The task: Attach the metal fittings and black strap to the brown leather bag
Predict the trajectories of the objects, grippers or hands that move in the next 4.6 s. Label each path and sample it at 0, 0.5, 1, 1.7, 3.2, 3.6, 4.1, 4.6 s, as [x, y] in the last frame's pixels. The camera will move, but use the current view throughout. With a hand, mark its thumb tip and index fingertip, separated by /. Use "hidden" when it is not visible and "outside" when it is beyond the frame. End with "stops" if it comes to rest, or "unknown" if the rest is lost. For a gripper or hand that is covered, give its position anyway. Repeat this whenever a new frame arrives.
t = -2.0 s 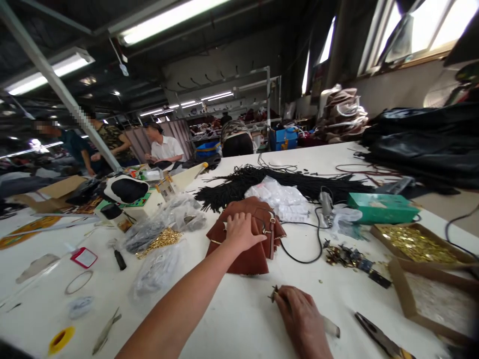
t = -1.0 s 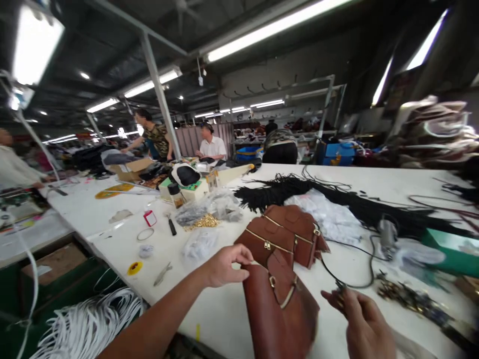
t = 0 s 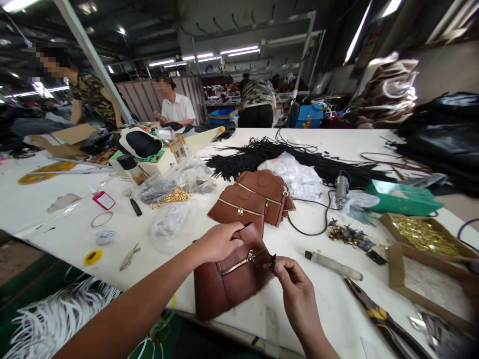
brown leather bag: [232, 276] [246, 295] [247, 295] [246, 293] [250, 293] [257, 321] [239, 311] [225, 303]
metal clasp fitting: [273, 263] [272, 268] [269, 264] [269, 258] [291, 271] [278, 255] [266, 265] [255, 274]
left hand: [242, 240]/[242, 237] [266, 266]/[273, 253] [265, 276]/[266, 261] [266, 260]/[263, 259] [257, 272]/[258, 249] [260, 300]/[265, 280] unknown
right hand: [276, 268]/[273, 269] [276, 273]/[273, 274] [271, 274]/[274, 272] [270, 278]/[274, 260] [295, 278]/[295, 277] [291, 259]/[285, 259] unknown

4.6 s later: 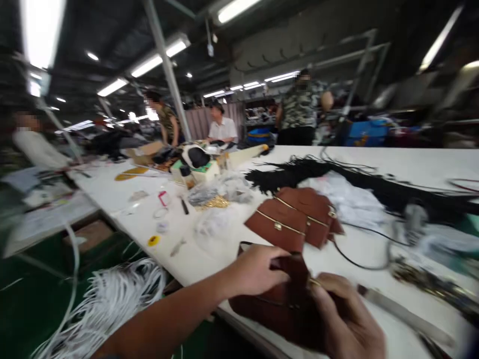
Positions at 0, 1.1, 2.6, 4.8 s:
brown leather bag: [277, 302] [294, 304] [292, 328] hidden
metal clasp fitting: [311, 283] [326, 297] [333, 309] hidden
left hand: [297, 280]/[302, 268] [311, 292]/[322, 286] [325, 312]/[318, 310] unknown
right hand: [321, 303]/[321, 295] [330, 311]/[332, 307] [337, 318]/[337, 324] unknown

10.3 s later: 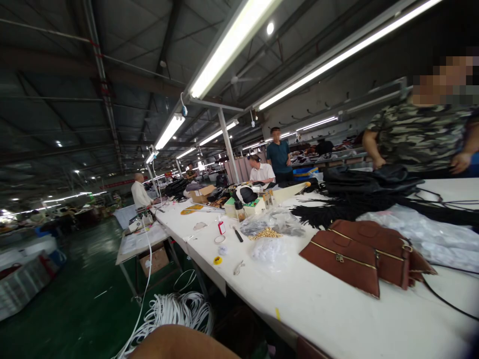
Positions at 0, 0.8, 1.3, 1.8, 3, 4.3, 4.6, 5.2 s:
brown leather bag: hidden outside outside outside outside outside [326, 358] outside

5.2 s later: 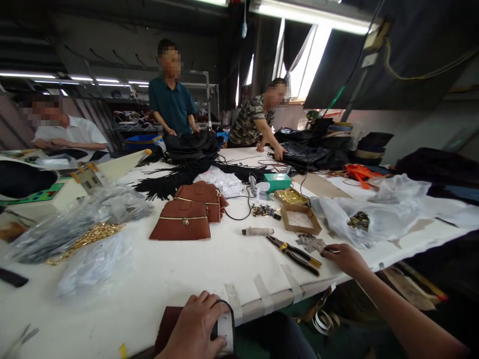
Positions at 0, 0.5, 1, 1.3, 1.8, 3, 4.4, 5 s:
brown leather bag: [187, 334] outside outside outside outside outside outside outside
small flat metal plate: [328, 250] [322, 248] [272, 284] [224, 319] [223, 321] [224, 326] [225, 327] [223, 323]
metal hand tool with wrapped handle: [258, 231] [258, 231] [258, 231] [258, 231] [258, 231] [258, 231] [250, 225] [241, 299]
left hand: [224, 338]/[231, 316] [224, 339]/[227, 312] [223, 337]/[226, 310] [223, 336]/[224, 311] [221, 335]/[221, 312] [222, 335]/[223, 314] [224, 335]/[226, 318] [222, 334]/[224, 319]

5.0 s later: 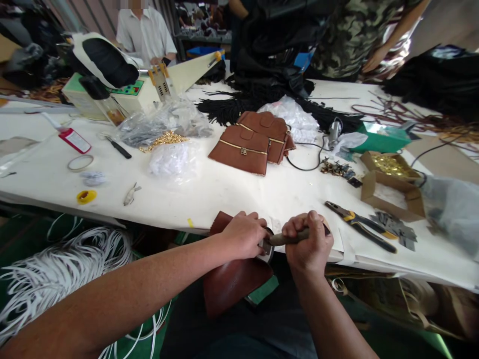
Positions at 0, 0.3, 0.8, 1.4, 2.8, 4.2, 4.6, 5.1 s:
brown leather bag: [234, 269] [234, 268] [234, 268] [232, 267] [319, 315] [303, 230] stops
metal hand tool with wrapped handle: [296, 236] [293, 238] [290, 243] [293, 256] [292, 269] [276, 234] [282, 227] [276, 229]
left hand: [264, 250]/[265, 242] [264, 248]/[263, 242] [266, 251]/[264, 244] [265, 252]/[265, 243] [272, 267]/[268, 258] [256, 243]/[261, 256] [258, 241]/[264, 251] [259, 241]/[266, 252]
right hand: [313, 213]/[311, 228] [308, 217]/[305, 232] [291, 228]/[292, 242] [296, 241]/[296, 254] [291, 265]/[283, 261] [272, 224]/[271, 233] [292, 211]/[286, 223] [273, 222]/[274, 232]

